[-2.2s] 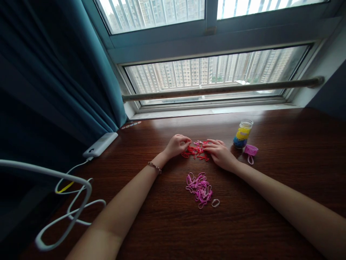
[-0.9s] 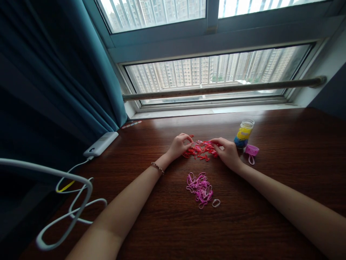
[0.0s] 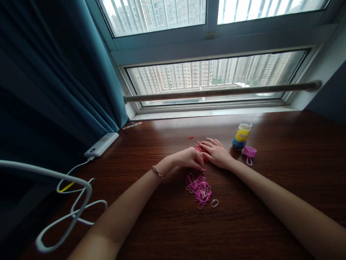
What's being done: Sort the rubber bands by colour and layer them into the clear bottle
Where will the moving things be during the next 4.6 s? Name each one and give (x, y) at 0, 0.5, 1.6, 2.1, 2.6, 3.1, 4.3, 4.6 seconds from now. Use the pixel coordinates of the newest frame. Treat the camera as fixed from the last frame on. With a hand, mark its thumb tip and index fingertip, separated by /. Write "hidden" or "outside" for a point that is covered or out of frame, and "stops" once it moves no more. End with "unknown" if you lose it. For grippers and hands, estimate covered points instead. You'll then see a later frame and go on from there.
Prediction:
left hand: (204, 171)/(204, 171) (193, 146)/(197, 143) (194, 146)/(194, 146) (209, 171)/(206, 173) (203, 153)/(206, 143) (202, 152)/(205, 146) (202, 155)/(201, 156) (199, 148)/(201, 147)
right hand: (202, 154)/(198, 144) (210, 144)/(206, 145) (203, 157)/(200, 161) (208, 149)/(204, 144) (211, 145)/(205, 142) (209, 147)/(204, 148) stops

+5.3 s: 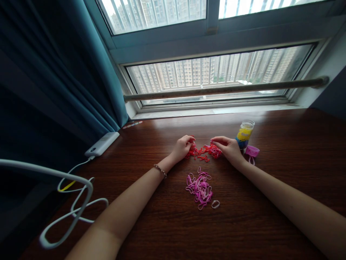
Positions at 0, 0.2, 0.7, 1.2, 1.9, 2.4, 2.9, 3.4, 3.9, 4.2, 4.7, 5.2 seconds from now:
left hand: (193, 144)/(196, 141) (193, 144)/(195, 141) (194, 145)/(198, 143) (193, 145)/(195, 143) (199, 151)/(198, 150) (195, 149)/(193, 149) (193, 150)/(192, 151) (194, 151)/(193, 151) (193, 145)/(191, 146) (191, 140)/(189, 141) (195, 144)/(195, 144) (196, 148)/(195, 148)
right hand: (213, 142)/(212, 140) (212, 144)/(212, 140) (212, 144)/(211, 142) (204, 155)/(204, 154) (207, 151)/(203, 148) (211, 145)/(207, 146) (202, 170)/(199, 170) (204, 158)/(197, 159) (204, 158)/(198, 159) (205, 154)/(199, 154) (204, 159)/(202, 165) (218, 144)/(212, 143)

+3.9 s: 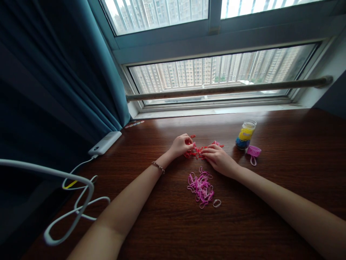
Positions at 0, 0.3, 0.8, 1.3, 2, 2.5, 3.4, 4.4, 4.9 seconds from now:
pile of red rubber bands: (201, 151) (201, 151) (202, 150) (204, 151) (205, 152) (204, 151) (209, 149) stops
left hand: (194, 145)/(192, 146) (192, 140)/(190, 140) (197, 143)/(197, 143) (197, 148)/(197, 147) (195, 148)/(194, 148) (195, 145)/(194, 146) (218, 167)/(224, 158) (205, 144)/(206, 146) (211, 173)/(212, 171)
right hand: (205, 157)/(199, 158) (207, 153)/(201, 153) (206, 158)/(204, 165) (219, 144)/(213, 142) (216, 141)/(216, 140) (203, 166)/(198, 168) (218, 145)/(215, 142) (216, 143)/(217, 137) (215, 144)/(216, 137)

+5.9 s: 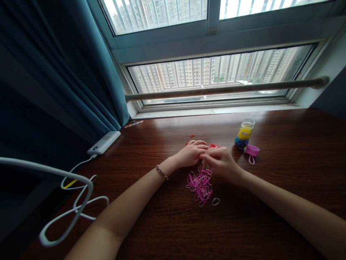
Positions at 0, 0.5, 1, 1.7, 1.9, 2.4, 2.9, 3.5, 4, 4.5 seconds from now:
pile of red rubber bands: (210, 147) (207, 151) (207, 151) (206, 151) (203, 151) (207, 150) stops
left hand: (205, 157)/(212, 157) (202, 150)/(203, 151) (202, 151)/(198, 149) (200, 146)/(200, 147) (200, 146)/(201, 146) (214, 171)/(212, 172) (207, 156)/(211, 157) (203, 144)/(203, 142) (204, 150)/(206, 149) (205, 154)/(206, 155)
right hand: (203, 157)/(206, 166) (216, 150)/(216, 149) (213, 145)/(213, 146) (211, 145)/(211, 145) (205, 159)/(204, 160) (216, 146)/(214, 146) (216, 145)/(215, 143) (215, 142)/(212, 140) (216, 140)/(212, 136) (210, 147)/(209, 148)

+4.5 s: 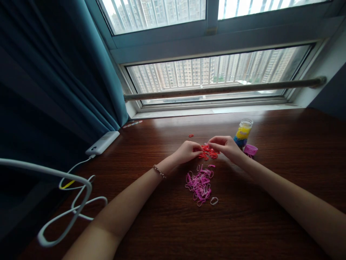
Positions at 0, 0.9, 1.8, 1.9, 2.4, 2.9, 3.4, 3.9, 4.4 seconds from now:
pile of red rubber bands: (207, 152) (207, 151) (201, 150) (200, 152) (206, 151) (206, 154) (207, 153) (199, 150) (201, 150)
left hand: (204, 154)/(205, 155) (198, 151)/(207, 150) (200, 144)/(200, 146) (201, 147)/(201, 148) (208, 163)/(207, 163) (205, 148)/(205, 148) (205, 153)/(204, 156) (189, 153)/(186, 144) (193, 141)/(191, 141)
right hand: (208, 146)/(207, 148) (215, 143)/(213, 137) (200, 160)/(196, 161) (205, 151)/(201, 152) (215, 148)/(211, 146) (207, 148)/(205, 142) (210, 144)/(208, 142) (211, 149)/(208, 149) (210, 145)/(204, 141)

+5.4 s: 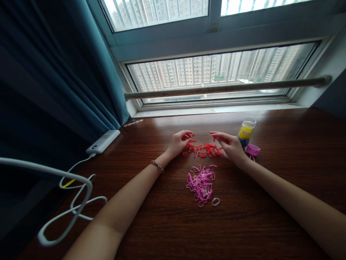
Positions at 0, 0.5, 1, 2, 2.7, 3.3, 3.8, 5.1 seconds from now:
left hand: (192, 139)/(193, 134) (190, 137)/(191, 132) (190, 137)/(191, 136) (188, 136)/(190, 138) (185, 133)/(188, 136) (188, 137)/(191, 135) (190, 139)/(189, 139) (197, 144)/(196, 142)
right hand: (217, 138)/(212, 136) (211, 145)/(211, 140) (214, 140)/(210, 145) (208, 149)/(203, 152) (209, 146)/(206, 144) stops

